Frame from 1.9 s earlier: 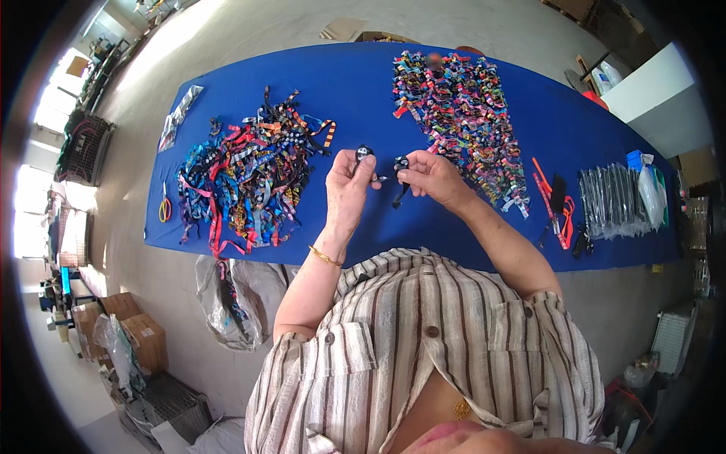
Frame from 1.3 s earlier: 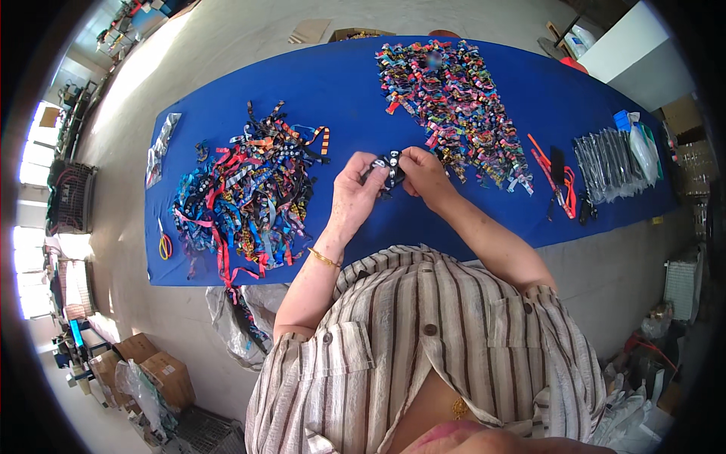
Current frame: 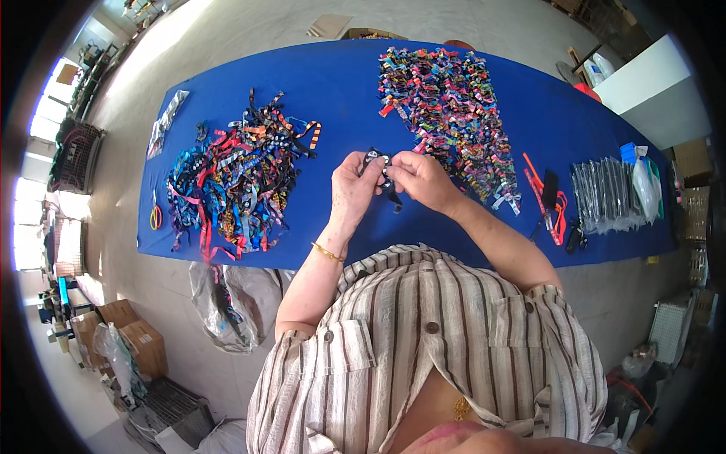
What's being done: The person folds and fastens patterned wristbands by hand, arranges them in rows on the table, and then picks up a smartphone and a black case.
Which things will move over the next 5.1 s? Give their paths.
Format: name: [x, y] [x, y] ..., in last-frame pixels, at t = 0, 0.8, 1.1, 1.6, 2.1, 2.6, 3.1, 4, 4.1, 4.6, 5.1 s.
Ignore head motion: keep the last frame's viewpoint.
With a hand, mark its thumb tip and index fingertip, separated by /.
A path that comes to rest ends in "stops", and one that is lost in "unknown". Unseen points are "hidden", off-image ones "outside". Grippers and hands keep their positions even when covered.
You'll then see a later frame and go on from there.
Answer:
black wristband with white pattern: [385, 176] [356, 152] [355, 155] [368, 164] [388, 177] [385, 180] [373, 182] [362, 177] [366, 179] [379, 188] [388, 187]
left hand: [380, 159]/[380, 165] [335, 141]/[344, 141] [332, 140]/[341, 141] [357, 149]/[357, 158] [378, 166]/[374, 164] [389, 177]/[384, 172] [369, 173]/[366, 172] [359, 164]/[354, 164] [364, 166]/[358, 167] [383, 189]/[371, 187] [389, 193]/[376, 190]
right hand: [389, 171]/[391, 179] [379, 143]/[379, 148] [379, 145]/[378, 149] [385, 152]/[383, 157] [391, 177]/[390, 174] [389, 180]/[390, 167] [372, 165]/[374, 169] [371, 180]/[373, 173] [378, 182]/[379, 177] [392, 197]/[396, 187] [395, 194]/[397, 181]

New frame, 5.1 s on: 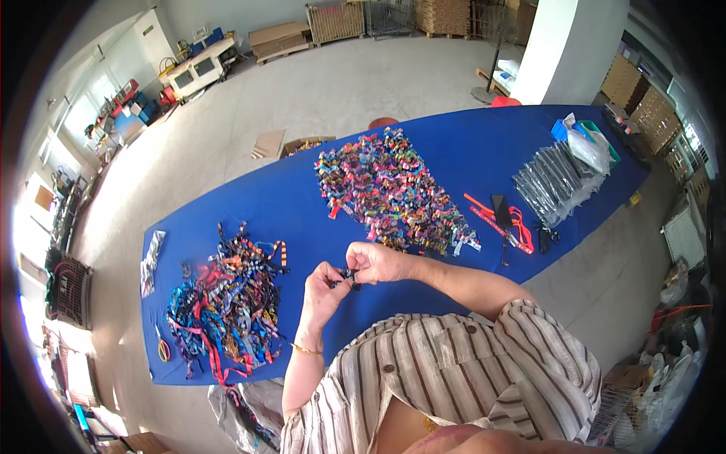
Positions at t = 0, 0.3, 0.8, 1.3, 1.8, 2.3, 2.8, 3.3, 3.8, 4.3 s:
black wristband with white pattern: [347, 277] [338, 272] [321, 272] [329, 276] [342, 271] [345, 271] [339, 275] [330, 272] [348, 277] [353, 281]
left hand: [350, 281]/[338, 282] [340, 276]/[330, 277] [319, 276]/[309, 276] [328, 280]/[319, 282] [338, 278]/[331, 281] [341, 278]/[333, 281] [340, 283]/[330, 287] [326, 281]/[321, 285] [336, 290]/[332, 289] [346, 297]/[345, 290]
right hand: [354, 280]/[353, 269] [347, 276]/[341, 266] [324, 278]/[323, 272] [336, 279]/[338, 278] [351, 275]/[352, 278] [350, 278]/[355, 277] [346, 281]/[351, 283] [330, 281]/[338, 284] [342, 259]/[344, 274] [346, 274]/[354, 281]

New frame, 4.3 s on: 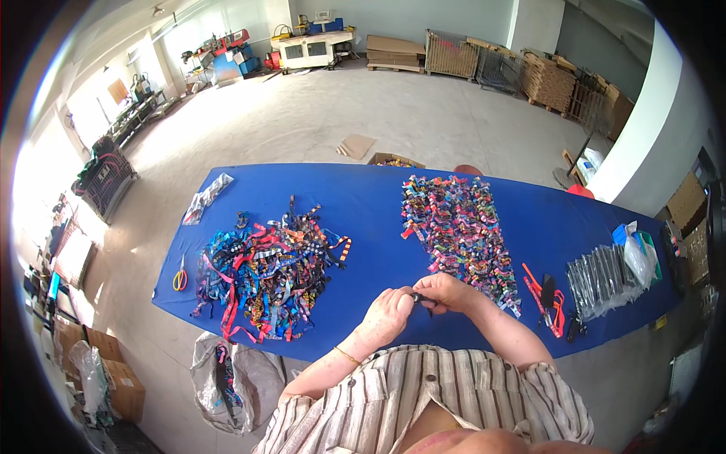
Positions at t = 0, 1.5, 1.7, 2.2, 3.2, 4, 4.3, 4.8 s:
black wristband with white pattern: [419, 297] [396, 268] [395, 277] [401, 284] [397, 281] [398, 285] [401, 285] [404, 288]
left hand: [405, 309]/[409, 302] [386, 270]/[389, 258] [398, 280]/[391, 258] [401, 290]/[399, 275] [401, 290]/[394, 272] [390, 275]/[395, 278] [391, 277]/[393, 280] [400, 285]/[395, 285]
right hand: [415, 289]/[418, 299] [409, 269]/[411, 269] [406, 273]/[407, 272] [413, 274]/[415, 275] [416, 272]/[416, 269] [407, 284]/[410, 285] [412, 276]/[410, 280] [416, 287]/[410, 286]

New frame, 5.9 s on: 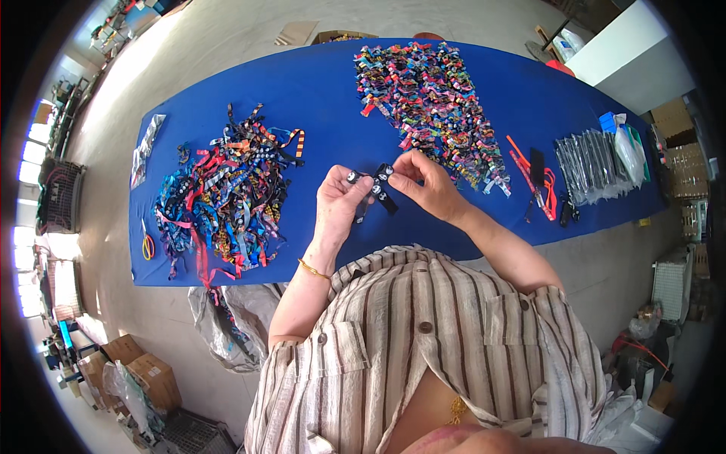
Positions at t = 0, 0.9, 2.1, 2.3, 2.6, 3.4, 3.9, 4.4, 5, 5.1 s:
left hand: [366, 177]/[356, 182] [385, 200]/[378, 194] [376, 185]/[367, 184] [373, 187]/[367, 179] [378, 187]/[379, 185] [373, 191]/[374, 185] [391, 200]/[388, 199] [384, 196]/[384, 196] [382, 196]/[384, 194] [373, 196]/[381, 196]
right hand: [391, 183]/[395, 178] [371, 178]/[375, 179] [392, 187]/[394, 184] [392, 182]/[395, 180] [388, 180]/[382, 181] [381, 177]/[382, 177] [373, 185]/[374, 183] [400, 189]/[387, 177] [389, 179]/[380, 185] [389, 177]/[380, 182]

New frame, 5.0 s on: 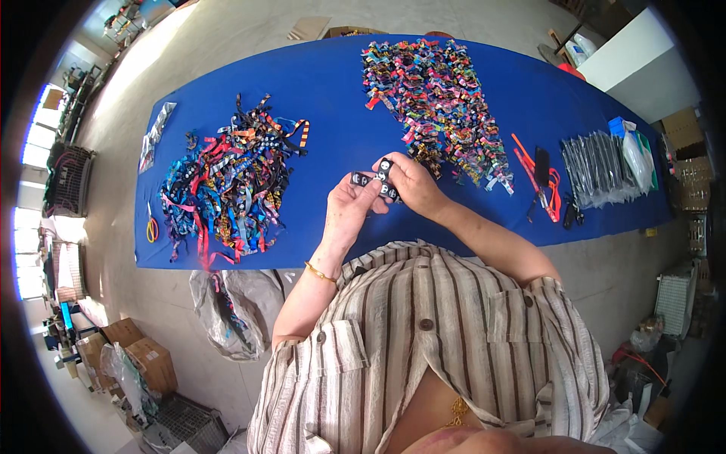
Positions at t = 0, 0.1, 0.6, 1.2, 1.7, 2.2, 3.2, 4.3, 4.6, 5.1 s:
black wristband with white pattern: [378, 182] [374, 178] [364, 176] [369, 175] [370, 175] [362, 174] [335, 176] [381, 178] [383, 181] [362, 177]
left hand: [378, 182]/[380, 181] [369, 182]/[377, 182] [347, 177]/[351, 175] [349, 167]/[358, 176] [345, 170]/[363, 182] [341, 166]/[358, 174] [335, 177]/[334, 184] [375, 182]/[375, 184] [371, 173]/[375, 178] [365, 175]/[370, 176]
right hand: [387, 167]/[377, 172] [387, 164]/[378, 169] [377, 163]/[369, 161] [383, 164]/[369, 157] [385, 161]/[366, 175] [374, 150]/[357, 171] [345, 176]/[345, 174] [387, 167]/[387, 173] [392, 167]/[391, 171] [373, 167]/[372, 166]

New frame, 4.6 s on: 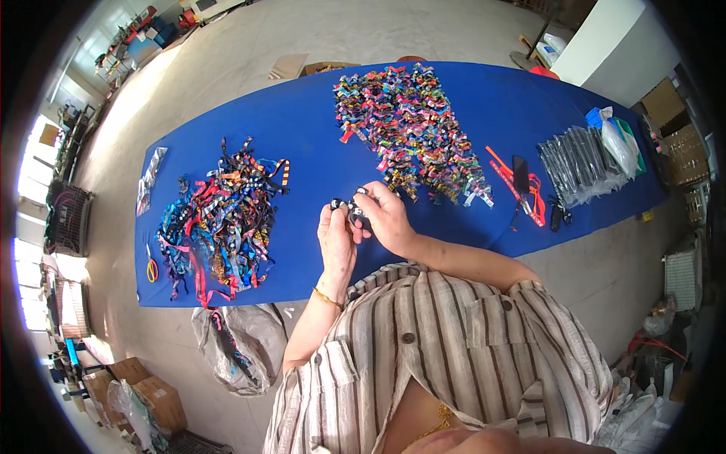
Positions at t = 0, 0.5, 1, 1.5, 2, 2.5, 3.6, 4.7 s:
black wristband with white pattern: [353, 210] [333, 208] [311, 214] [322, 219] [335, 216] [353, 216] [328, 206] [340, 205]
left hand: [341, 204]/[346, 208] [334, 206]/[340, 207] [314, 209]/[321, 208] [326, 210]/[328, 215] [342, 216]/[341, 219] [349, 215]/[347, 227] [314, 231]/[313, 229] [332, 222]/[330, 221]
right hand: [359, 196]/[358, 200] [342, 198]/[341, 198] [321, 203]/[322, 205] [332, 200]/[336, 204] [342, 188]/[342, 194] [345, 201]/[348, 203] [334, 205]/[338, 203] [347, 200]/[348, 197]

